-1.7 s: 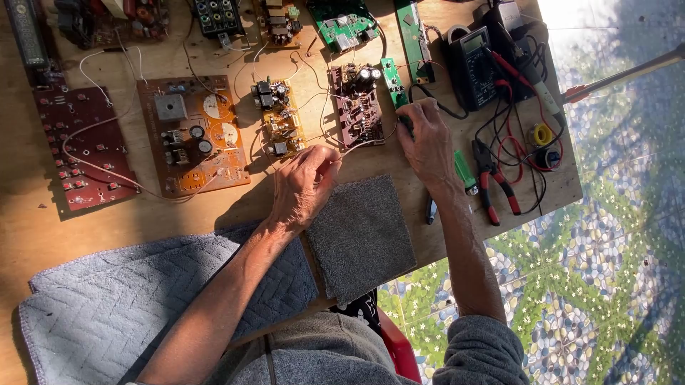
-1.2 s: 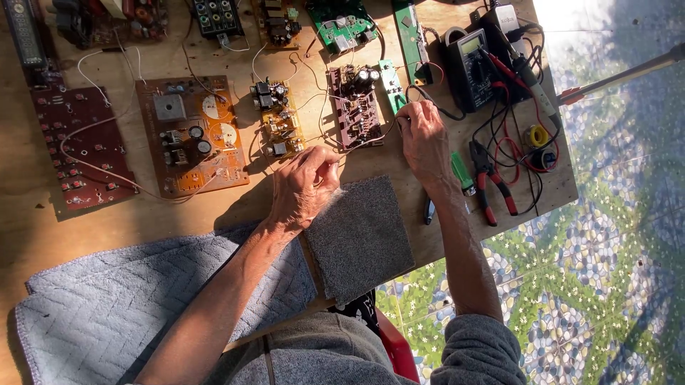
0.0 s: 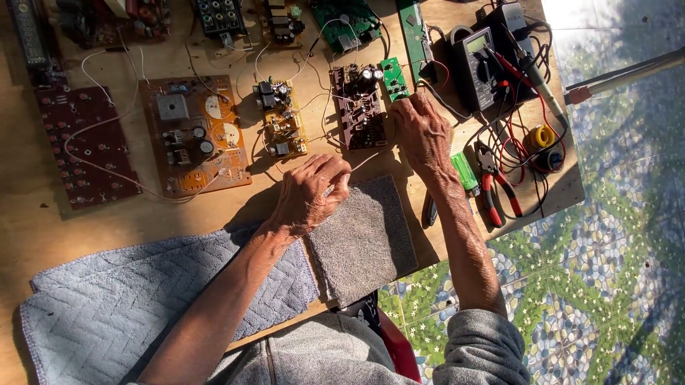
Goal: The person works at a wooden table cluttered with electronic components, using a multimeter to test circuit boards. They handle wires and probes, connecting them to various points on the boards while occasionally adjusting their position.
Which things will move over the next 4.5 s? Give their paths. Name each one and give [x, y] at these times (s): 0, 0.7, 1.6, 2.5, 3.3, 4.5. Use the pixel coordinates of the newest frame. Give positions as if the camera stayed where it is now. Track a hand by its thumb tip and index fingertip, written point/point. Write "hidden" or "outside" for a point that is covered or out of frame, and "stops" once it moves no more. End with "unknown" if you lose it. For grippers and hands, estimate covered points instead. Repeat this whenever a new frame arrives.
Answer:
thin tan wire: [362, 163] [360, 162] [348, 172] [338, 225] stops
left hand: [345, 173]/[346, 176] [345, 172]/[345, 175] [341, 169]/[347, 167] [342, 178]/[339, 171] [276, 259]/[269, 251] [235, 250]/[228, 250]
right hand: [393, 110]/[394, 111] [399, 126]/[390, 113] [404, 134]/[404, 120] [366, 218]/[359, 210] [390, 217]/[386, 210] [393, 225]/[388, 224]

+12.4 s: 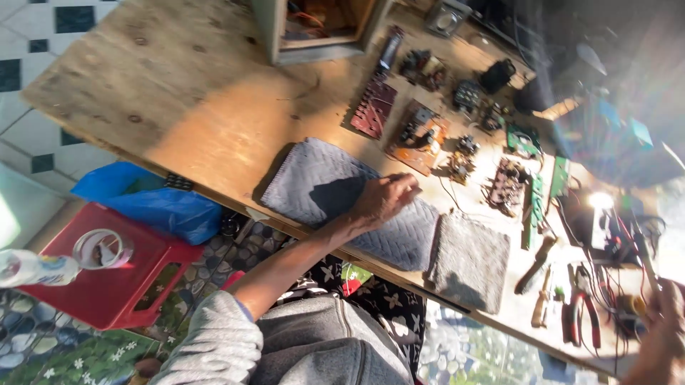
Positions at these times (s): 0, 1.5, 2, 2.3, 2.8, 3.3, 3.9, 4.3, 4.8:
left hand: [419, 191]/[413, 192] [415, 180]/[416, 183] [415, 180]/[415, 183] [415, 180]/[415, 183] [415, 179]/[414, 183] [412, 178]/[414, 178] stops
right hand: [649, 275]/[646, 275] [481, 241]/[474, 253] [481, 242]/[476, 253] [482, 242]/[476, 253] [481, 242]/[474, 251] [480, 240]/[472, 249] [479, 241]/[470, 248] [480, 243]/[473, 251] [484, 248]/[476, 254]

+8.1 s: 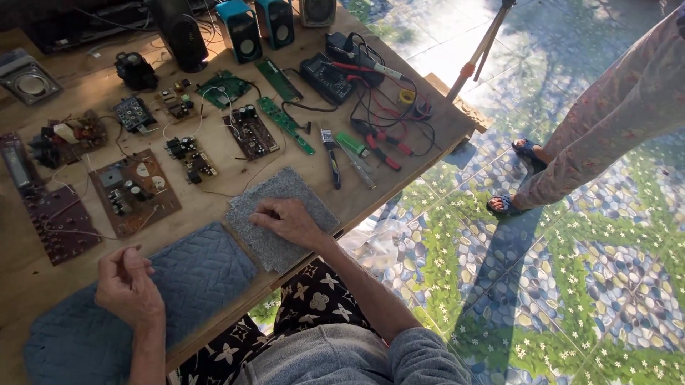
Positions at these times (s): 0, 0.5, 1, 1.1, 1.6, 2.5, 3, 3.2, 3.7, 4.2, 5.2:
thin tan wire: [239, 192] [239, 192] [239, 192] [239, 192] [239, 192] [239, 192] [239, 192] [239, 192] [239, 192] [239, 192] [212, 188]
thin white looped wire: [225, 142] [225, 142] [225, 142] [225, 142] [225, 142] [225, 142] [225, 142] [225, 142] [225, 142] [225, 142] [205, 137]
left hand: [127, 249]/[137, 247] [129, 248]/[138, 248] [127, 249]/[136, 248] [127, 250]/[136, 247] [126, 248]/[136, 246] [129, 249]/[137, 244] [135, 251]/[139, 245] [136, 256]/[139, 247] [157, 238]/[156, 226] [207, 186]/[207, 183] [174, 173]/[184, 170]
right hand: [252, 218]/[259, 223] [253, 217]/[260, 221] [251, 218]/[256, 221] [251, 218]/[256, 221] [252, 218]/[256, 221] [250, 216]/[253, 220] [246, 216]/[251, 220] [246, 218]/[252, 222] [242, 219]/[249, 224] [241, 219]/[250, 225] [157, 136]/[163, 147]

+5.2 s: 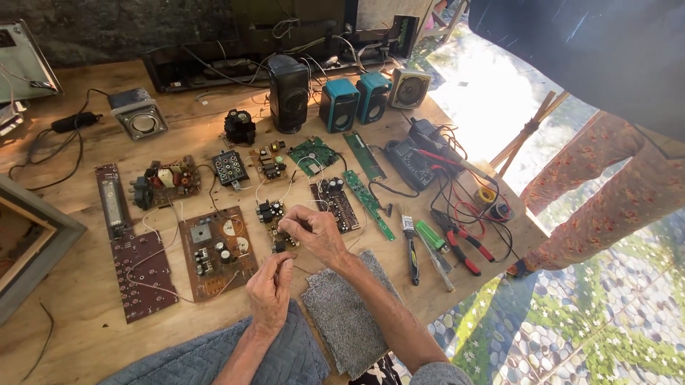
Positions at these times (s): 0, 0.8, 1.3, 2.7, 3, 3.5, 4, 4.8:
thin white looped wire: [299, 209] [305, 208] [303, 212] [310, 211] [312, 214] [310, 210] [310, 210] [303, 208]
left hand: [287, 259]/[294, 255] [272, 256]/[275, 257] [269, 254]/[275, 254] [277, 259]/[282, 254] [278, 259]/[282, 254] [280, 262]/[285, 256] [283, 265]/[285, 256] [272, 259]/[273, 248]
right hand: [279, 219]/[280, 229] [318, 194]/[320, 198] [307, 200]/[310, 196] [314, 204]/[316, 201] [314, 203]/[317, 199] [485, 101]/[540, 71] [430, 109]/[433, 72] [316, 190]/[316, 189]

